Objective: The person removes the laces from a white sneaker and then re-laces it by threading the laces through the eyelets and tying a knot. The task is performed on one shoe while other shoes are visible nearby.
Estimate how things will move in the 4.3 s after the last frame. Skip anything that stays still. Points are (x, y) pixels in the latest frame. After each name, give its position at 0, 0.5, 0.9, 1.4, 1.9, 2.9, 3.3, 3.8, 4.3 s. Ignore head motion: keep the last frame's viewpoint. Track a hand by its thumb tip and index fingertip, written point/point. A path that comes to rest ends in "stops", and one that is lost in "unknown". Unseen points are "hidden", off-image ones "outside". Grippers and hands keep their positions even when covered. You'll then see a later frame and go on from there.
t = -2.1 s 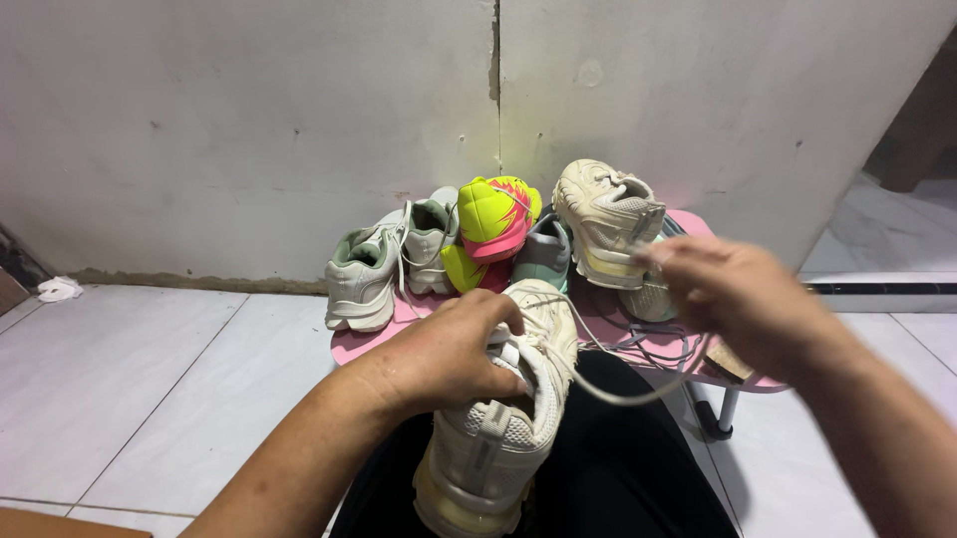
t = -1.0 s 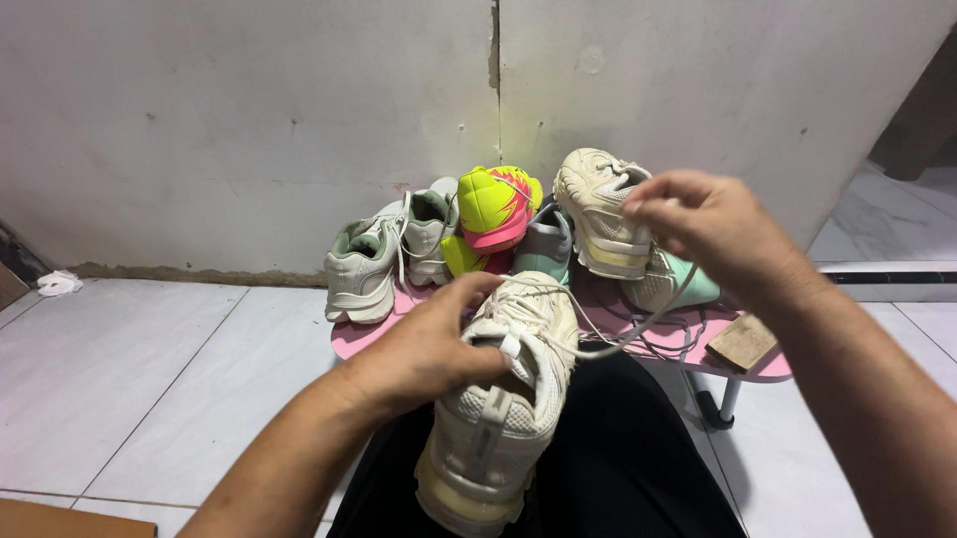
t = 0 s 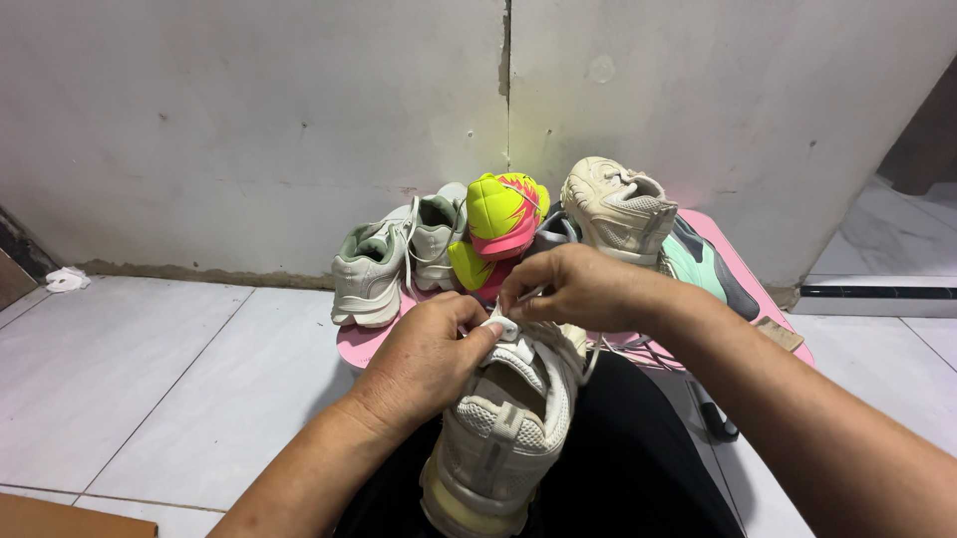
white shoelace: (547, 330) (564, 333) (552, 330) (555, 334) (556, 334) (560, 323) (661, 304) (583, 350) (568, 353)
left hand: (500, 329)/(486, 336) (505, 346)/(496, 328) (491, 333)/(493, 323) (506, 345)/(494, 324) (492, 335)/(495, 317) (494, 332)/(492, 324) (494, 330)/(490, 308) (501, 343)/(503, 322) (499, 340)/(504, 319)
right hand: (519, 316)/(507, 312) (527, 321)/(523, 327) (511, 312)/(507, 316) (506, 312)/(500, 319) (508, 310)/(503, 315) (525, 298)/(517, 305) (841, 118)/(852, 141) (591, 314)/(586, 321) (555, 342)/(552, 343)

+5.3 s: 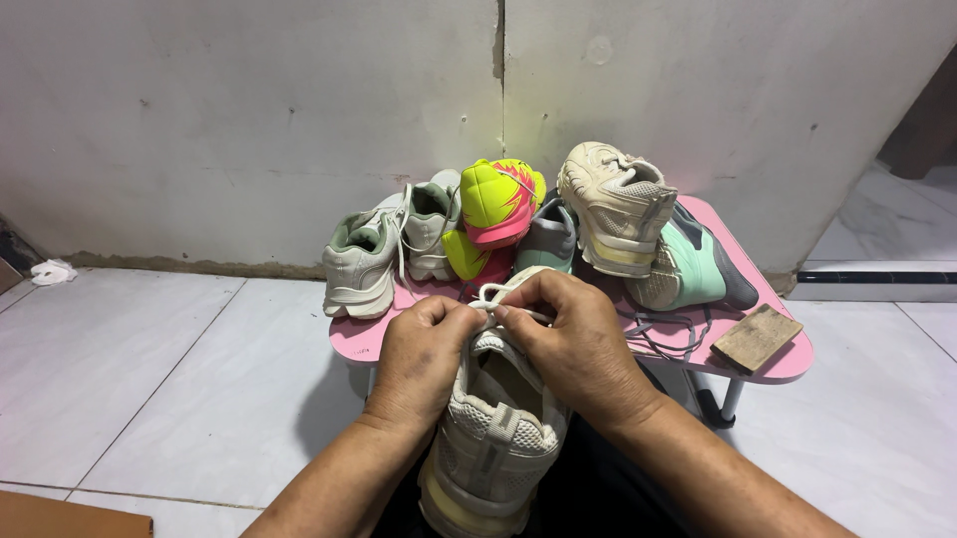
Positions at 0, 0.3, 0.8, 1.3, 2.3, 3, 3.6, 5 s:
cream-white mesh sneaker: (498, 403) (498, 407) (500, 404) (508, 399) (496, 406) (519, 403) (501, 402) (509, 405)
white shoelace: (498, 299) (497, 301) (503, 301) (515, 300) (493, 303) (517, 317) (500, 331) (536, 309)
left hand: (477, 315)/(480, 329) (477, 314)/(482, 329) (479, 322)/(482, 327) (499, 342)/(476, 330) (480, 333)/(470, 334) (495, 366)/(500, 356) (453, 347)/(463, 324) (496, 315)/(482, 316)
right hand: (504, 313)/(509, 309) (500, 313)/(517, 309) (500, 331)/(509, 330) (520, 320)/(516, 327) (499, 327)/(516, 333) (531, 319)/(514, 287) (512, 361)/(518, 365) (526, 272)/(524, 286)

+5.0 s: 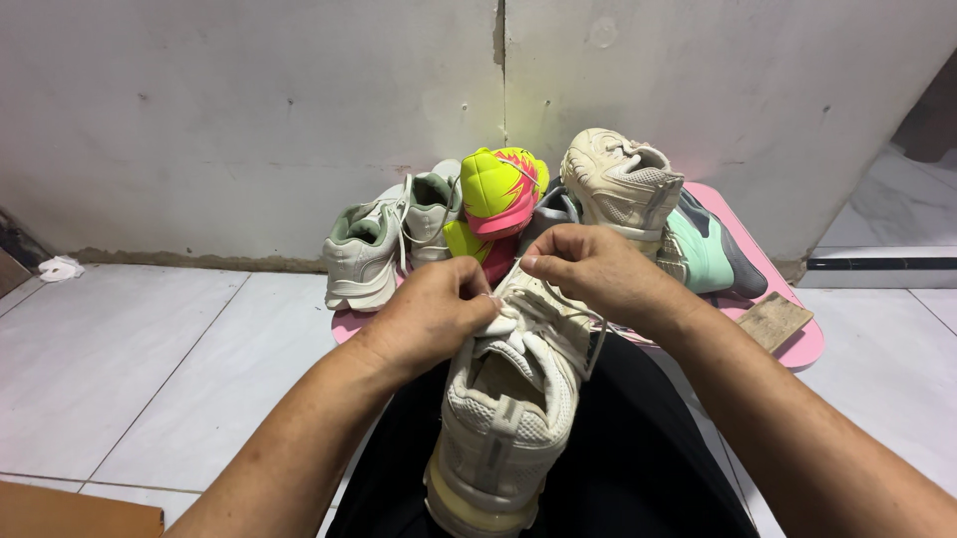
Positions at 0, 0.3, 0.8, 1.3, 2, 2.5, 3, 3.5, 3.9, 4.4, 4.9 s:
white shoelace: (538, 300) (540, 301) (550, 308) (529, 312) (613, 245) (541, 307) (519, 306) (520, 316) (520, 321) stops
left hand: (498, 307)/(483, 308) (474, 297)/(478, 307) (474, 308)/(480, 307) (490, 296)/(489, 303) (477, 305)/(482, 313) (476, 296)/(483, 299) (473, 299)/(480, 299) (476, 297)/(481, 301) (465, 294)/(473, 300) (487, 304)/(486, 315) (482, 301)/(482, 313)
right hand: (529, 264)/(527, 277) (531, 267)/(531, 284) (547, 245)/(540, 246) (499, 261)/(501, 281) (775, 149)/(757, 138) (531, 272)/(514, 269) (507, 290)/(505, 288) (499, 296)/(500, 293) (496, 295)/(495, 303) (504, 307)/(500, 299) (498, 304)/(498, 305)

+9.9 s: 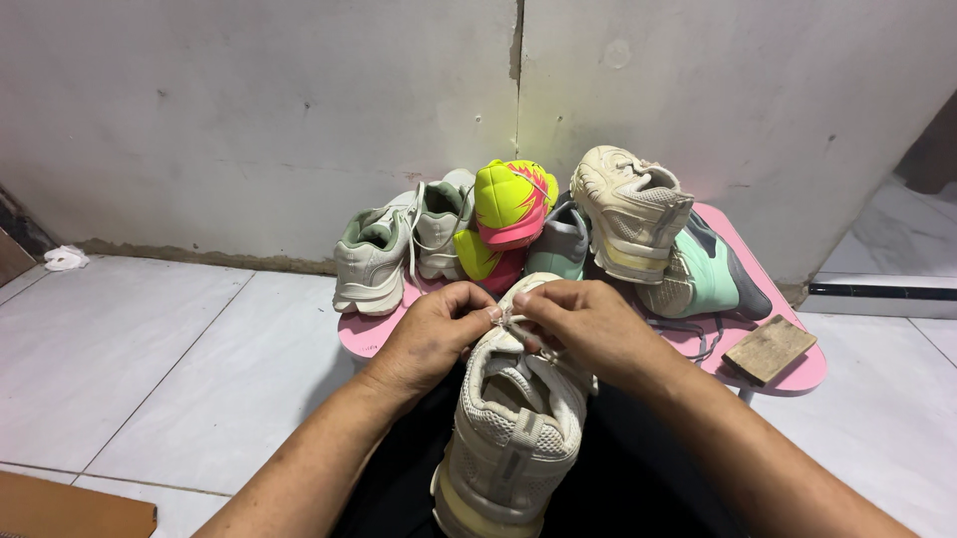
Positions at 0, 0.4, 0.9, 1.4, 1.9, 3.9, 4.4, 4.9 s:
white shoelace: (520, 329) (504, 321) (511, 320) (520, 329) (515, 315) (658, 254) (585, 300) (541, 323)
left hand: (496, 310)/(499, 318) (492, 317)/(497, 320) (501, 325)/(497, 324) (497, 328)/(499, 320) (500, 325)/(500, 321) (509, 363)/(511, 324) (489, 340)/(485, 315) (490, 365)/(499, 303)
right hand: (512, 310)/(509, 325) (503, 318)/(514, 329) (511, 322)/(500, 303) (526, 320)/(525, 317) (517, 323)/(507, 303) outside (671, 237)/(651, 226) (559, 317)/(549, 314)

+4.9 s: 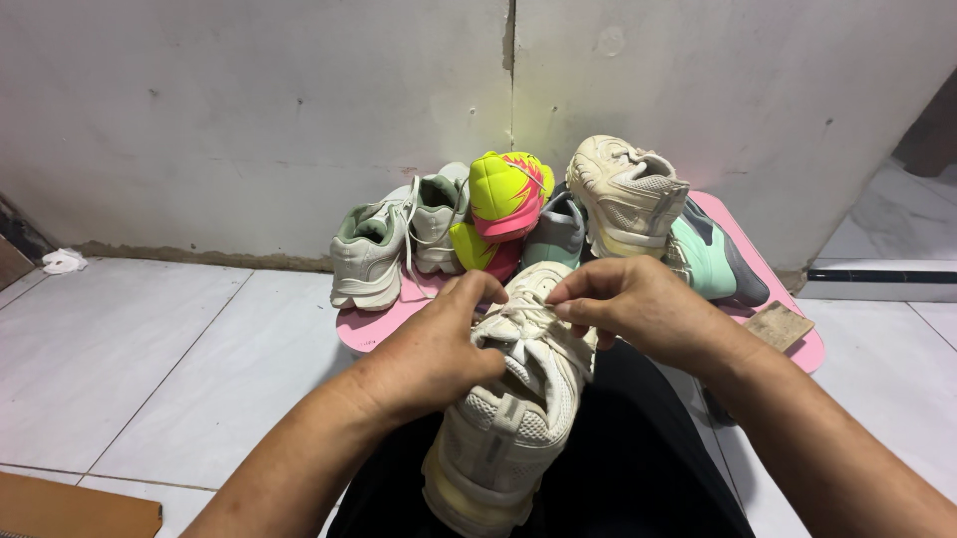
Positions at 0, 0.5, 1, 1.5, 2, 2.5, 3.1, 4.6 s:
cream-white mesh sneaker: (510, 396) (505, 397) (506, 393) (512, 385) (519, 405) (517, 406) (528, 359) (536, 351)
white shoelace: (541, 317) (528, 318) (518, 322) (535, 310) (580, 375) (575, 391) (552, 383) (547, 376)
left hand: (490, 359)/(499, 296) (484, 345)/(493, 337) (499, 382)/(501, 314) (508, 343)/(512, 322) (516, 329)/(536, 312) (533, 368)/(506, 346) (535, 312)/(536, 296) (526, 311)/(518, 292)
right hand: (559, 310)/(549, 307) (540, 332)/(529, 334) (527, 316)/(518, 311) (554, 307)/(543, 301) (561, 305)/(553, 308) (558, 318)/(548, 317) (569, 285)/(562, 289) (548, 295)/(544, 287)

